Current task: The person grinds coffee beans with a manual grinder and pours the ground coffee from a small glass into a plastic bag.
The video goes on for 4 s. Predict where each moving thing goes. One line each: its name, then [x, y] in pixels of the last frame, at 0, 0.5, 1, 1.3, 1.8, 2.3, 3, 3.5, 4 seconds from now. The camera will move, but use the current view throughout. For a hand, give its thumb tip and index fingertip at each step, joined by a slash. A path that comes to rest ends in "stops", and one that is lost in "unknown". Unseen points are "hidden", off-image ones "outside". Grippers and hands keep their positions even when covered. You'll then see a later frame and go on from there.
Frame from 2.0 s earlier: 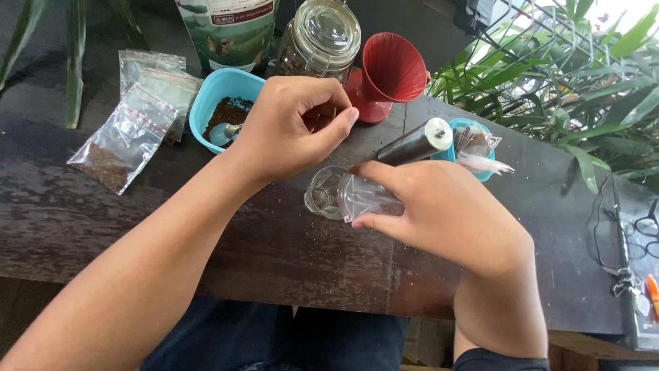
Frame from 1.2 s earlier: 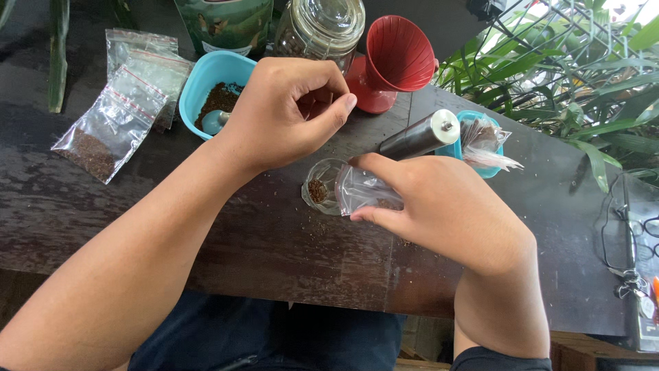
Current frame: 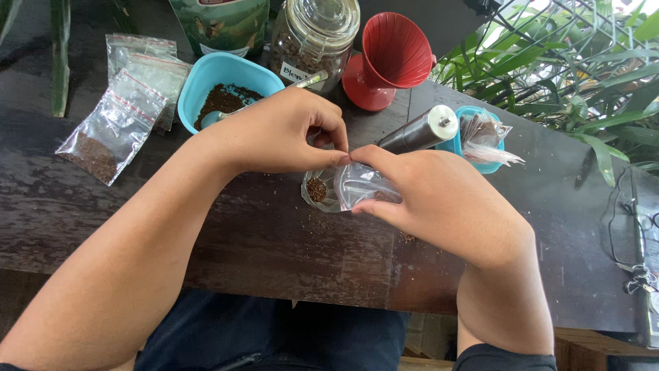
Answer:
small clear zip bag: [368, 188] [369, 189] [371, 186] [376, 183] [371, 179] [363, 175] [357, 178] [363, 181] [357, 186]
left hand: [343, 159]/[340, 163] [346, 159]/[341, 165] [344, 157]/[340, 160] [352, 169]/[345, 163] [346, 175]/[342, 170] [341, 187]/[343, 173] [338, 196]/[356, 180] [341, 193]/[351, 190] [331, 211]/[348, 195]
right hand: [359, 210]/[355, 160] [372, 215]/[358, 165] [383, 210]/[357, 165] [380, 209]/[353, 154] [363, 197]/[344, 165] [363, 187]/[349, 164] [374, 180]/[362, 175] [377, 175]/[361, 179] [375, 176]/[358, 183]

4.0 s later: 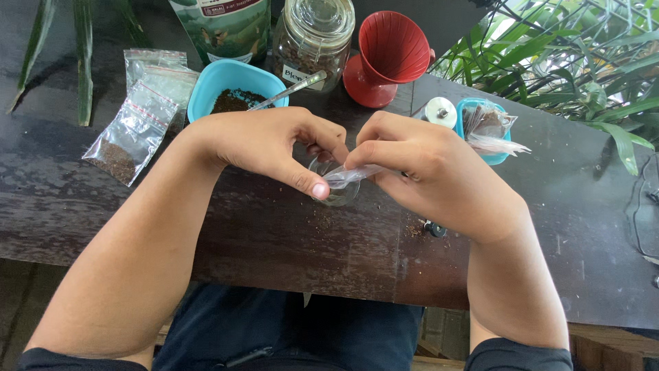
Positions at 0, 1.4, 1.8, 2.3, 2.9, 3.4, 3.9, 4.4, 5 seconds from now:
small clear zip bag: [352, 175] [366, 164] [364, 165] [360, 168] [353, 168] [351, 170] [350, 171] [352, 171] [347, 176]
left hand: [327, 199]/[346, 185] [335, 188]/[337, 183] [333, 194]/[345, 179] [331, 196]/[340, 178] [332, 196]/[351, 178] [337, 199]/[353, 187] [340, 196]/[345, 187] [340, 199]/[347, 185] [335, 203]/[348, 185]
right hand: [369, 165]/[352, 172] [394, 178]/[370, 146] [384, 173]/[375, 148] [385, 155]/[387, 163] [380, 153]/[383, 163] [382, 153]/[366, 164] [379, 155]/[366, 161] [380, 157]/[369, 164] [364, 158]/[360, 165]

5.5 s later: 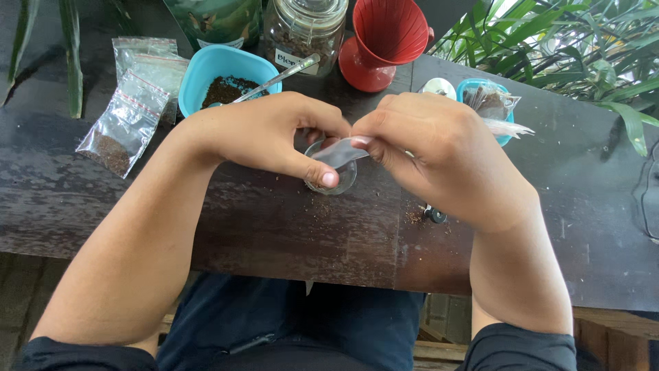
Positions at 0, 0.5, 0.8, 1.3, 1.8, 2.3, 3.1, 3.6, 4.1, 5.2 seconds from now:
small clear zip bag: [341, 154] [357, 141] [359, 140] [382, 152] [372, 140] [376, 137] [378, 141] [379, 198] [373, 199] [373, 199]
small clear glass: [331, 172] [331, 172] [331, 172] [331, 172] [331, 172] [331, 172] [331, 172] [331, 172] [334, 168] [341, 164]
steel manual grinder body: [426, 104] [426, 104] [426, 104] [426, 104] [426, 104] [426, 104] [426, 104] [426, 104] [426, 104] [345, 85]
round steel grinder lid: [439, 89] [439, 89] [439, 89] [439, 89] [439, 89] [439, 89] [439, 89] [439, 89] [439, 89] [370, 62]
left hand: [335, 185]/[348, 160] [334, 155]/[326, 157] [340, 121]/[327, 123] [357, 147]/[353, 134] [360, 128]/[355, 124] [364, 122]/[359, 121] [371, 130]/[366, 127] [332, 229]/[361, 142] [325, 206]/[346, 151] [362, 116]/[359, 37]
right hand: [362, 137]/[358, 144] [366, 131]/[367, 128] [375, 164]/[371, 141] [383, 128]/[378, 130] [391, 134]/[387, 134] [398, 134]/[403, 137] [395, 138]/[401, 142] [399, 190]/[415, 173] [421, 179]/[439, 170] [319, 110]/[372, 27]

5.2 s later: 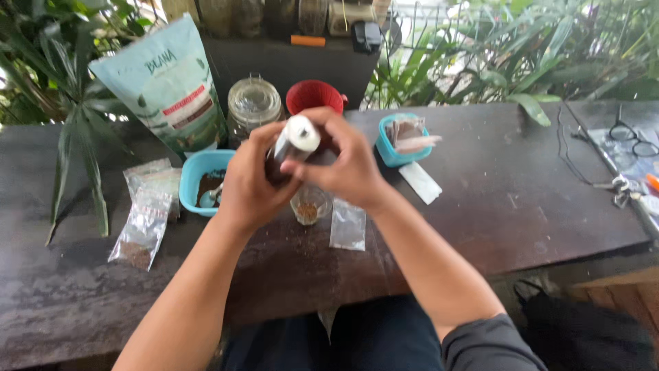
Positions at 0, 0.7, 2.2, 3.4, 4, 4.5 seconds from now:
small clear glass: [310, 204] [310, 204] [310, 202] [357, 142] [364, 160] [375, 169]
steel manual grinder body: [289, 151] [295, 163] [270, 145] [319, 176] [327, 186] [338, 194]
round steel grinder lid: [303, 133] [319, 148] hidden hidden [335, 173] [335, 173]
left hand: [309, 167]/[288, 122] [308, 180]/[305, 143] [284, 156]/[273, 133] [329, 188]/[325, 166] [335, 200]/[333, 174] [345, 207]/[338, 196]
right hand: [277, 171]/[293, 115] [301, 165]/[313, 121] [310, 232]/[292, 187] [360, 171]/[349, 115] [364, 194]/[347, 140] [377, 199]/[357, 151]

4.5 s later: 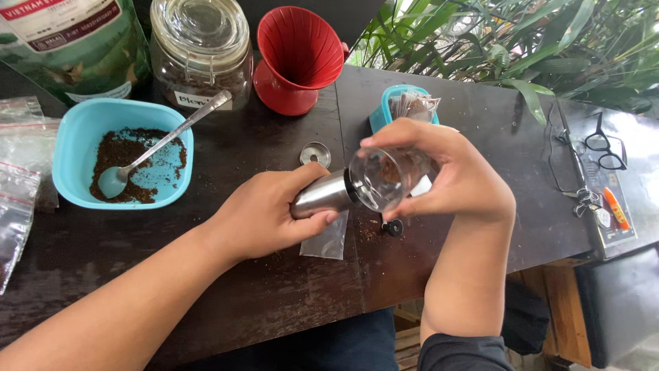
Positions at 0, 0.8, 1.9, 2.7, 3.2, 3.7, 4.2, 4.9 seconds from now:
small clear glass: [389, 176] [391, 183] [396, 200] [396, 203] stops
steel manual grinder body: [324, 195] [325, 198] [333, 219] stops
left hand: [332, 217]/[323, 196] [332, 219]/[324, 198] [347, 241]/[337, 224] [349, 242]/[330, 230] [348, 242]/[331, 229] [349, 240]/[333, 230] stops
right hand: [387, 222]/[369, 146] [384, 222]/[366, 152] [391, 240]/[364, 178] stops

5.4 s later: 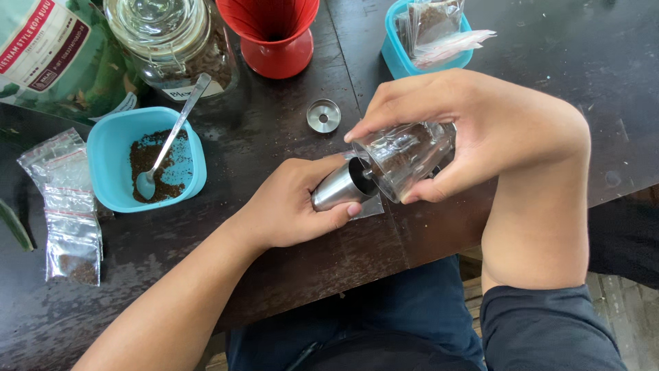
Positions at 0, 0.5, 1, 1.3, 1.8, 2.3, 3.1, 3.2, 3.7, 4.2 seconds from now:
small clear glass: [402, 157] [400, 157] [404, 158] [403, 160] [402, 161] [403, 160] [390, 162] [390, 156] [388, 146] [380, 88]
steel manual grinder body: [343, 184] [342, 184] [343, 186] [343, 187] [343, 186] [340, 187] [334, 184] [336, 182] [333, 177] [292, 164]
left hand: [359, 207]/[350, 196] [359, 205]/[340, 199] [359, 208]/[342, 199] [357, 209]/[336, 203] [358, 208]/[337, 203] [358, 211]/[347, 189] [356, 205]/[334, 190] [356, 205]/[345, 182] [353, 203]/[343, 171] [328, 183]/[306, 134]
right hand: [402, 201]/[349, 141] [398, 200]/[348, 138] [402, 200]/[351, 145] [402, 203]/[349, 146] [401, 205]/[348, 146] [398, 206]/[361, 140] [399, 217]/[365, 143] [398, 213]/[369, 137] [400, 195]/[374, 109] [379, 135]/[359, 52]

